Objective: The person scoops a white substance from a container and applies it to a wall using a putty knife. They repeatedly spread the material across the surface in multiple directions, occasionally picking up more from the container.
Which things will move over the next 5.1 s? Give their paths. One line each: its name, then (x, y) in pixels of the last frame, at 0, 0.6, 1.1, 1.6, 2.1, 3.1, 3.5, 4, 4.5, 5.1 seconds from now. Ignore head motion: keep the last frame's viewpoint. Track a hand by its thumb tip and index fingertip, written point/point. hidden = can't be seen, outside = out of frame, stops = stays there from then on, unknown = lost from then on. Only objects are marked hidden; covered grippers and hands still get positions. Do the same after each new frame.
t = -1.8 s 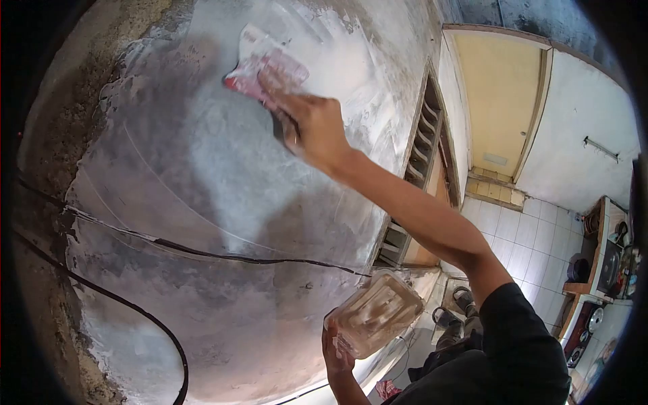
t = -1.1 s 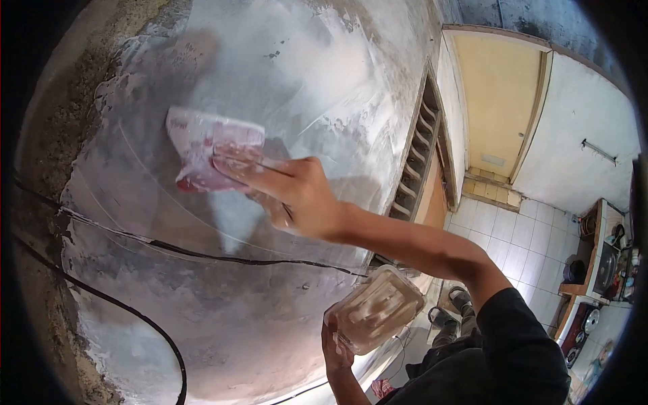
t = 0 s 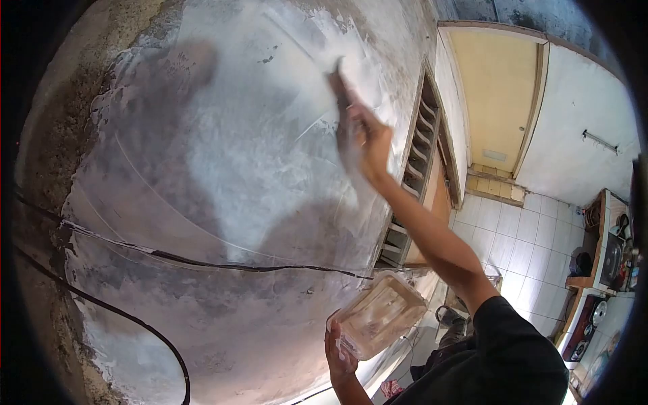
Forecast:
red plastic putty knife: (347, 89) (244, 86) (303, 28) (253, 71) (279, 34) (282, 45) (283, 169) (321, 184) (316, 129) (300, 102)
left hand: (328, 332)/(335, 318) (322, 333)/(331, 318) (331, 337)/(337, 318) (336, 338)/(339, 319) (338, 330)/(343, 316) (333, 325)/(342, 311) (337, 338)/(341, 316) (343, 334)/(346, 317) (338, 323)/(344, 308) (331, 323)/(342, 308)
right hand: (351, 113)/(347, 114) (275, 134)/(249, 113) (325, 39)/(316, 33) (283, 118)/(266, 91) (305, 53)/(298, 42) (333, 97)/(319, 86) (326, 201)/(307, 190) (341, 220)/(323, 208) (331, 172)/(317, 156) (317, 141)/(306, 131)

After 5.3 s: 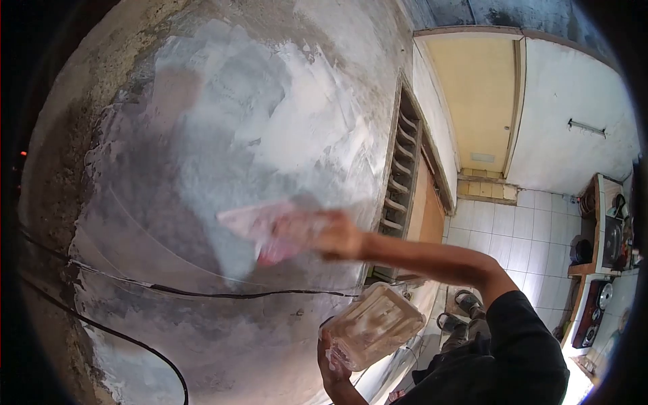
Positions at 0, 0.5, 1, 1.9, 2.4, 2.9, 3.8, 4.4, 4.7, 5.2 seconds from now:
red plastic putty knife: (265, 229) (293, 255) (322, 208) (361, 204) (352, 238) (364, 213) (399, 247) (472, 259) (421, 301) (414, 332)
rectangular plastic putty container: (374, 326) (369, 330) (370, 337) (370, 332) (368, 327) (372, 321) (379, 315) (397, 306) (408, 311) (401, 318)
left hand: (322, 334)/(331, 323) (317, 341)/(329, 326) (316, 346)/(329, 332) (316, 339)/(329, 329) (325, 334)/(335, 323) (330, 338)/(334, 321) (335, 329)/(341, 317) (353, 309)/(367, 299) (370, 306)/(383, 299) (366, 308)/(381, 305)
right hand: (304, 244)/(290, 240) (320, 262)/(300, 248) (333, 243)/(323, 225) (385, 226)/(374, 217) (374, 249)/(361, 241) (369, 238)/(362, 224) (420, 259)/(414, 255) (485, 260)/(485, 256) (442, 302)/(433, 295) (434, 322)/(417, 319)

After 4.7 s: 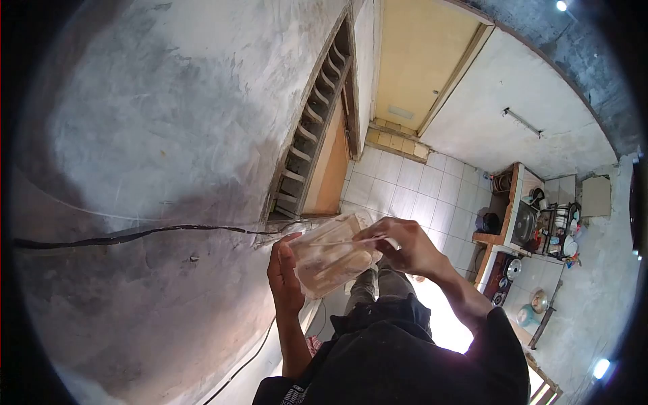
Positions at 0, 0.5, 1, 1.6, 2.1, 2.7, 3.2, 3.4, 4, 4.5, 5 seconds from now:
red plastic putty knife: (349, 243) (338, 281) (343, 283) (354, 128) hidden hidden hidden hidden hidden hidden hidden
rectangular plastic putty container: (331, 255) (321, 263) (326, 266) (318, 251) (307, 262) (296, 257) (294, 248) (290, 248) (292, 246) (294, 252) (291, 255)
left hand: (282, 248)/(298, 238) (277, 251)/(294, 246) (292, 252)/(300, 250) (262, 250)/(276, 240) (239, 258)/(256, 241) (215, 259)/(230, 240) (214, 260)/(226, 244) (213, 261)/(224, 245) (215, 264)/(226, 249) (218, 274)/(227, 258) (222, 282)/(228, 267)
right hand: (375, 246)/(366, 236) (361, 269)/(342, 265) (358, 268)/(349, 265) (380, 131)/(369, 120) outside outside unknown

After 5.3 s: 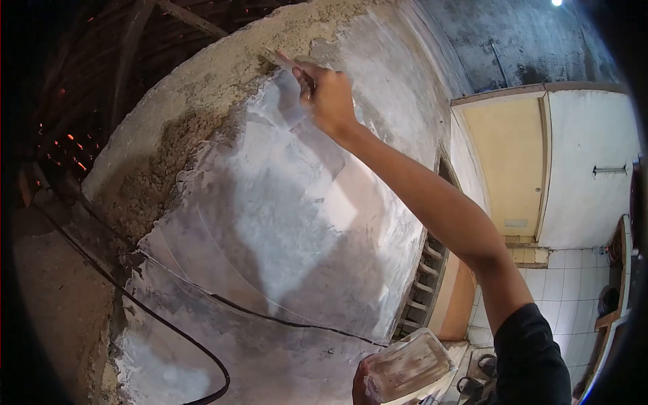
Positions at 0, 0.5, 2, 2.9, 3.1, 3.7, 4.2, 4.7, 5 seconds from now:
red plastic putty knife: (285, 62) (315, 56) (257, 120) (323, 134) (322, 151) (349, 149) (404, 128) (408, 148) (401, 147)
rectangular plastic putty container: (406, 366) (392, 346) (400, 348) (386, 350) (395, 348) (390, 356) (394, 360) stops
left hand: (334, 374)/(347, 364) (338, 351)/(357, 340) (345, 355)/(357, 344) (334, 353)/(349, 344) (345, 348)/(360, 342) (343, 358)/(356, 352) (348, 363)/(359, 355) (350, 364)/(361, 356) unknown
right hand: (302, 84)/(296, 82) (318, 74)/(318, 66) (284, 147)/(255, 128) (347, 157)/(336, 148) (365, 165)/(348, 162) (368, 170)/(358, 158) (413, 125)/(414, 128) (417, 152)/(415, 154) (404, 167)/(401, 160)

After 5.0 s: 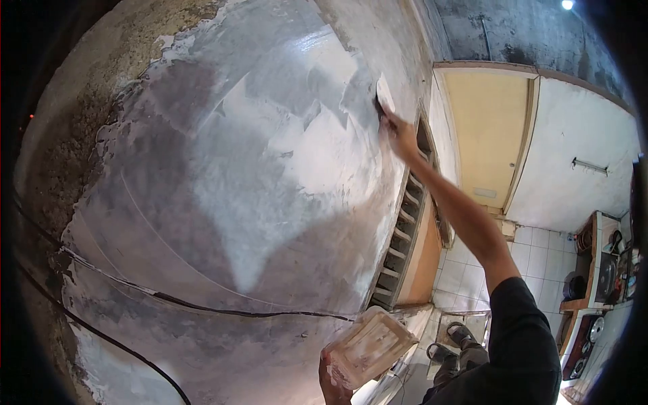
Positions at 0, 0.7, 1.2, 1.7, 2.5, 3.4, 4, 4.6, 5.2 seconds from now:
red plastic putty knife: (385, 99) (395, 98) (396, 135) (421, 125) (394, 160) (391, 219) (381, 235) (380, 238) (386, 222)
rectangular plastic putty container: (376, 342) (380, 339) (383, 335) (385, 335) (386, 320) (396, 312) (388, 325) (383, 331) (388, 320)
right hand: (387, 121)/(384, 113) (410, 112)/(405, 102) (406, 165)/(397, 144) (429, 134)/(426, 124) (401, 190)/(393, 170) (405, 229)/(398, 219) (391, 259)/(386, 248) (385, 264)/(380, 246) (387, 243)/(386, 229)

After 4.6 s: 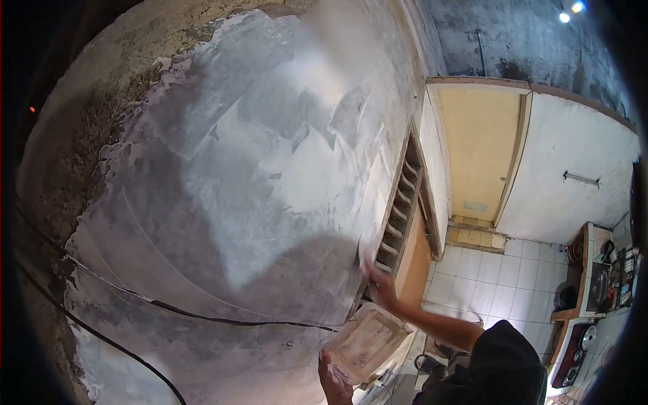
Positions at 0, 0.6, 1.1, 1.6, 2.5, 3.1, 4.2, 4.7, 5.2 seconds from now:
red plastic putty knife: (366, 253) (372, 238) (383, 188) (384, 253) (405, 138) (387, 152) (321, 176) (322, 102) (346, 73)
left hand: (328, 363)/(323, 351) (325, 344)/(335, 332) (326, 351)/(337, 344) (320, 359)/(331, 350) (329, 350)/(339, 342) (327, 342)/(340, 333) (321, 345)/(330, 336) (322, 360)/(323, 344) (318, 354)/(328, 342)
right hand: (370, 277)/(365, 261) (372, 258)/(371, 244) (392, 209)/(390, 201) (390, 264)/(387, 257) (408, 148)/(409, 140) (397, 169)/(395, 160) (333, 210)/(324, 191) (332, 127)/(329, 111) (363, 89)/(354, 95)

